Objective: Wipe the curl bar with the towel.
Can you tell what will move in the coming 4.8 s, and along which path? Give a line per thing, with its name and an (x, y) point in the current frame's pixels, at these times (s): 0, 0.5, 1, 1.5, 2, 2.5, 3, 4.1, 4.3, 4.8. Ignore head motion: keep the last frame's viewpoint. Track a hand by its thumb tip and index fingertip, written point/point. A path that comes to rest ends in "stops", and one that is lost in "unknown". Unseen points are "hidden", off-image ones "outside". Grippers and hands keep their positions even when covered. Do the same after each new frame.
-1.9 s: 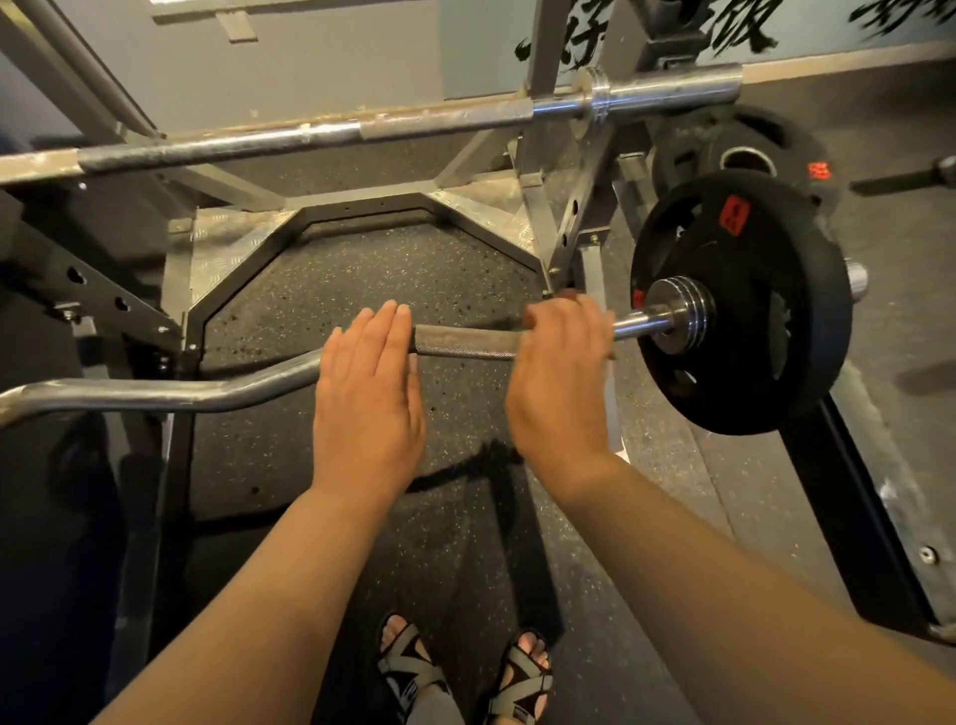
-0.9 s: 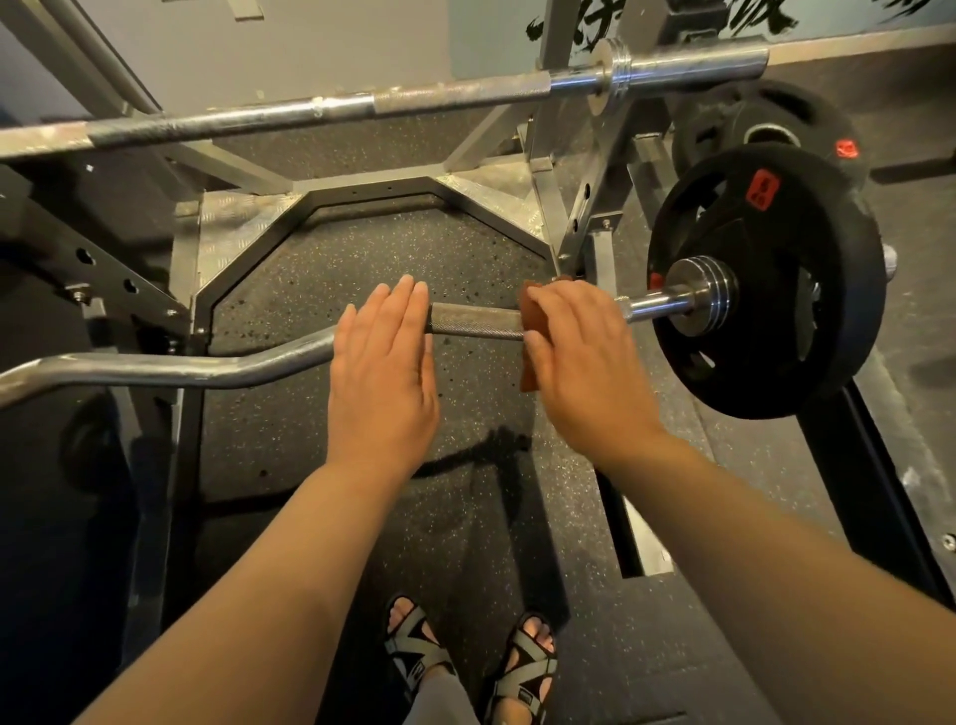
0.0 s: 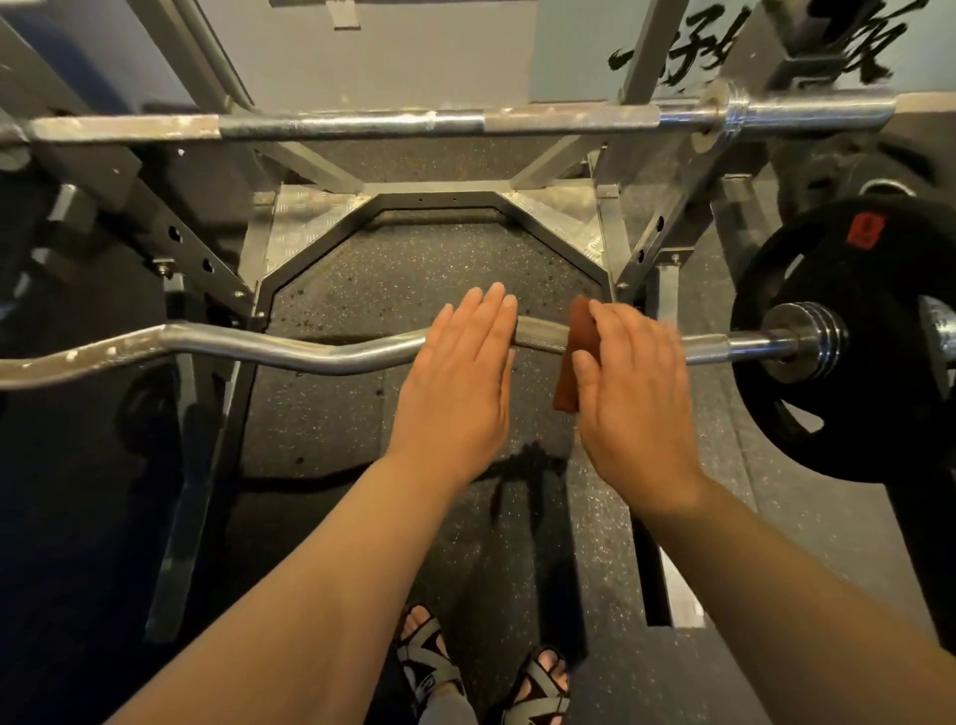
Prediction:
small reddish-brown towel: (577, 350) (509, 342) (493, 338) (469, 340) (377, 366) (329, 368) (239, 331) (162, 315) (103, 331) (65, 339)
curl bar with black weight plates: (341, 359) (341, 366) (354, 363) (339, 364) (325, 360) (359, 366) (358, 365) (327, 364) (316, 366) (315, 369)
left hand: (504, 351)/(503, 295) (439, 364)/(427, 312) (396, 362)/(390, 314) (358, 379)/(351, 327) (320, 369)/(301, 317) (302, 359)/(322, 339) (244, 347)/(249, 327) (185, 334)/(187, 311) (91, 341)/(103, 322) (45, 352)/(64, 333)
right hand: (582, 351)/(595, 306) (508, 348)/(523, 302) (487, 339)/(503, 301) (463, 343)/(481, 298) (399, 353)/(419, 300) (422, 358)/(422, 314) (403, 358)/(416, 326) (251, 339)/(278, 299) (240, 334)/(266, 298) (232, 342)/(253, 313)

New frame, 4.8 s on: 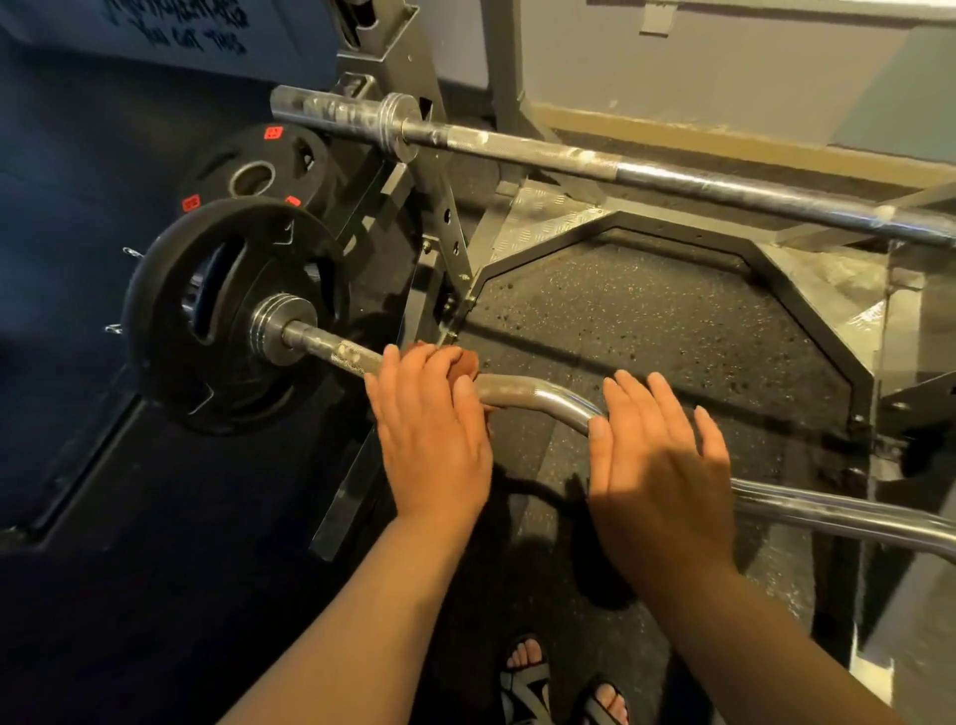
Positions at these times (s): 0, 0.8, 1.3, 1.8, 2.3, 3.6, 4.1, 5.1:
small reddish-brown towel: (460, 365) (502, 379) (509, 387) (502, 386) (509, 377) (466, 390) (470, 370) (468, 357)
curl bar with black weight plates: (687, 486) (693, 493) (694, 494) (699, 497) (705, 501) (715, 500) (711, 498) (713, 490)
left hand: (453, 379)/(452, 353) (506, 408)/(506, 366) (498, 401)/(499, 367) (499, 418)/(493, 364) (525, 430)/(512, 372) (445, 371)/(447, 365) (453, 370)/(465, 361) (490, 379)/(499, 368)
right hand: (607, 422)/(613, 384) (567, 405)/(572, 367) (564, 405)/(570, 375) (563, 404)/(570, 382) (564, 405)/(568, 397) (548, 394)/(560, 374) (541, 384)/(554, 364) (543, 377)/(557, 373)

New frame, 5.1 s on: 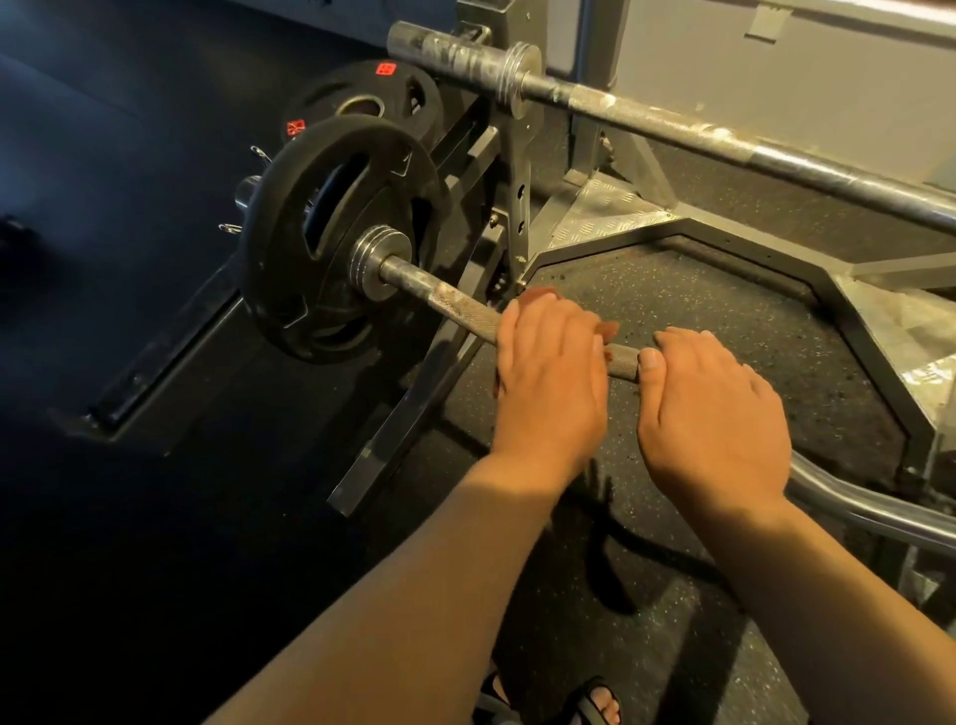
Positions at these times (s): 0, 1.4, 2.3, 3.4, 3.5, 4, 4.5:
small reddish-brown towel: (575, 318) (504, 298) (479, 285) (471, 287) (457, 278) (472, 278) (463, 260)
curl bar with black weight plates: (834, 495) (837, 493) (797, 485) (791, 465) stops
left hand: (597, 344)/(604, 336) (529, 319)/(550, 323) (485, 303)/(512, 305) (458, 291)/(476, 281) (439, 274)/(452, 265) (464, 252)/(463, 276) (465, 269)/(482, 272)
right hand: (654, 351)/(658, 353) (612, 320)/(615, 336) (557, 303)/(567, 306) (564, 298)/(560, 318) stops

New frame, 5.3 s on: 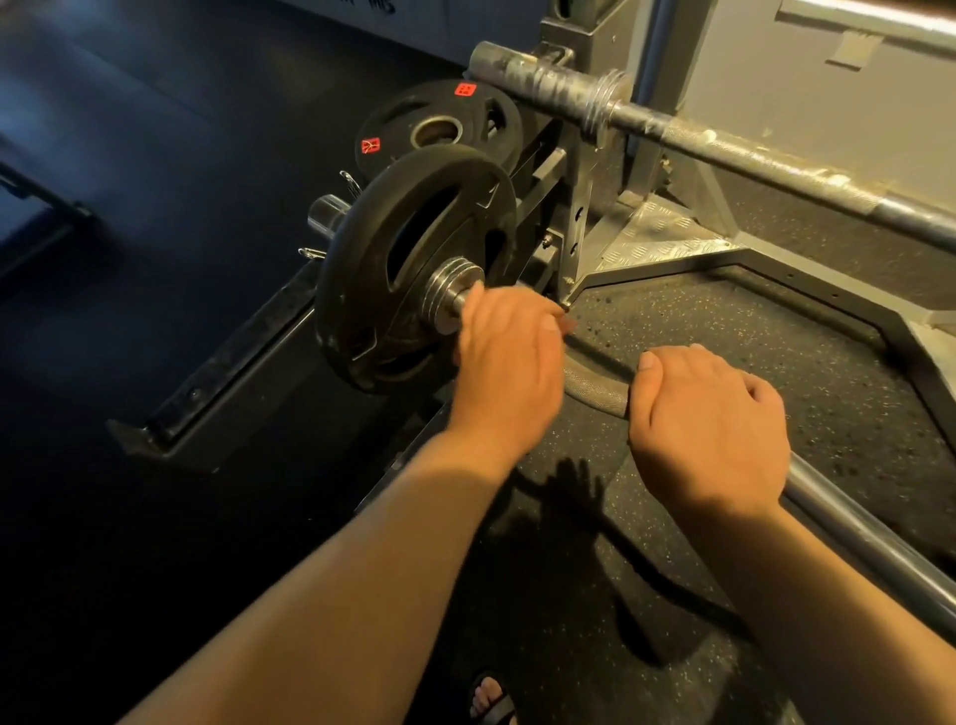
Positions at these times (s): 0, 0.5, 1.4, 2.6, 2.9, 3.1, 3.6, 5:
small reddish-brown towel: (559, 321) (584, 342) (537, 324) (538, 320) (570, 345) (572, 350) (552, 341) (623, 377)
curl bar with black weight plates: (926, 592) (944, 603) (934, 590) (923, 586) (935, 592) (942, 599) stops
left hand: (545, 314)/(568, 333) (566, 341)/(590, 348) (516, 327)/(532, 305) (525, 328)/(545, 321) (611, 396)/(632, 378) (551, 340)/(569, 339) (535, 330)/(551, 329) (616, 389)/(629, 371)

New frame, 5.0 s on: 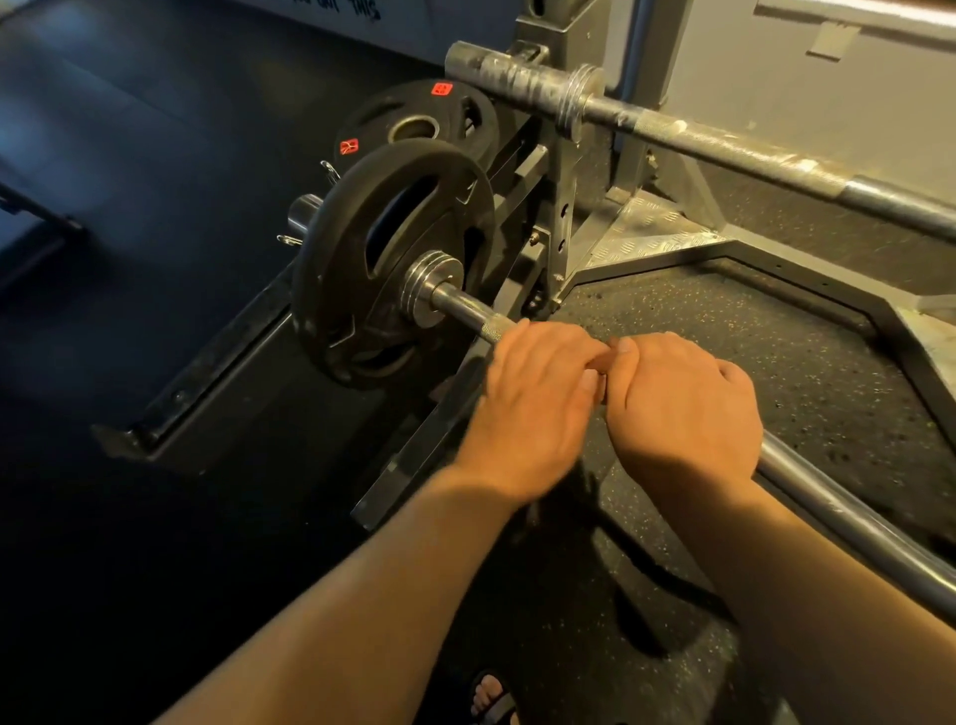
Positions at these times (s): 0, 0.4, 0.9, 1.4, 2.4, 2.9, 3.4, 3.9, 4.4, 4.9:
small reddish-brown towel: (597, 363) (561, 327) (590, 353) (598, 356) (694, 409) (783, 421) (828, 445) (875, 470) (914, 506) outside
curl bar with black weight plates: (911, 568) outside outside outside outside outside outside outside outside outside
left hand: (589, 374)/(604, 357) (538, 319)/(554, 337) (570, 329)/(573, 333) (590, 341)/(584, 348) (679, 413)/(677, 371) (762, 442)/(762, 405) (815, 454)/(815, 435) (854, 473)/(860, 461) (907, 512)/(901, 489) (947, 537)/(936, 517)
right hand: (632, 344)/(618, 368) (671, 368)/(665, 395) (691, 370)/(686, 391) (729, 392)/(722, 423) (765, 415)/(749, 437) (816, 447)/(785, 465) (863, 468)/(822, 474) (939, 473)/(876, 483) outside/(946, 514) outside

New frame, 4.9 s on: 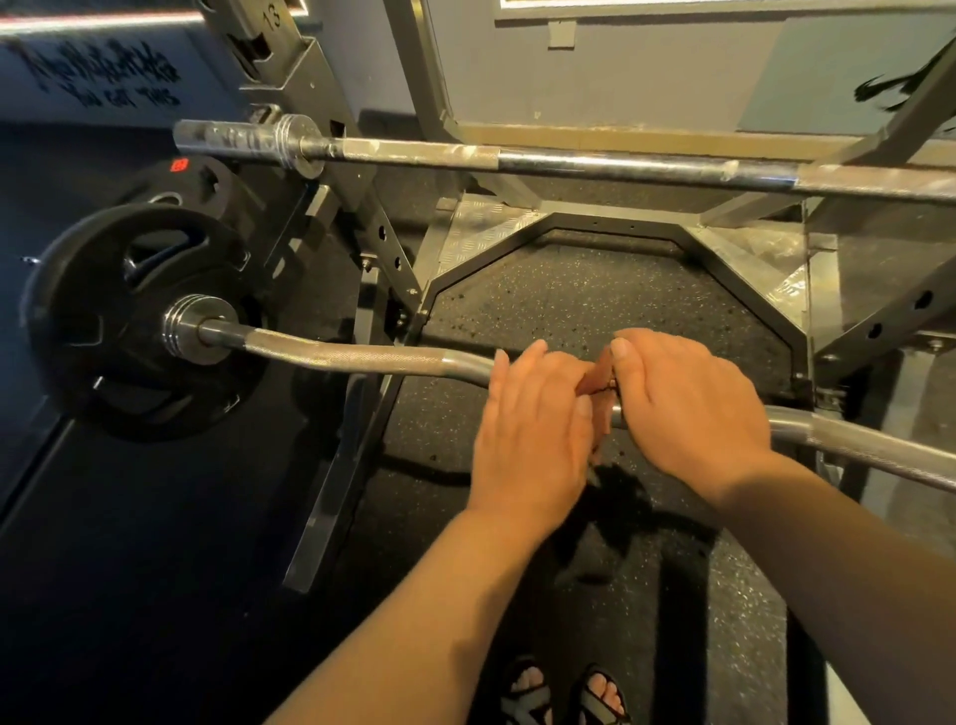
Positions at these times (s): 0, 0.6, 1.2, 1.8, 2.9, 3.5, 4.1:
small reddish-brown towel: (596, 386) (537, 373) (521, 362) (570, 367) (642, 370) (716, 383) (847, 397)
curl bar with black weight plates: (642, 416) (618, 407) (613, 404) (627, 414) (657, 404) (628, 403) (599, 407)
left hand: (578, 390)/(591, 379) (521, 368)/(531, 362) (513, 357)/(518, 357) (544, 372)/(557, 354) (623, 372)/(623, 359) (713, 392)/(696, 373) (841, 410)/(817, 392)
right hand: (622, 340)/(619, 374) (624, 336)/(617, 359) (626, 334)/(622, 356) (681, 351)/(672, 373) (817, 364)/(820, 386) (815, 362)/(821, 377) (870, 382)/(864, 395)

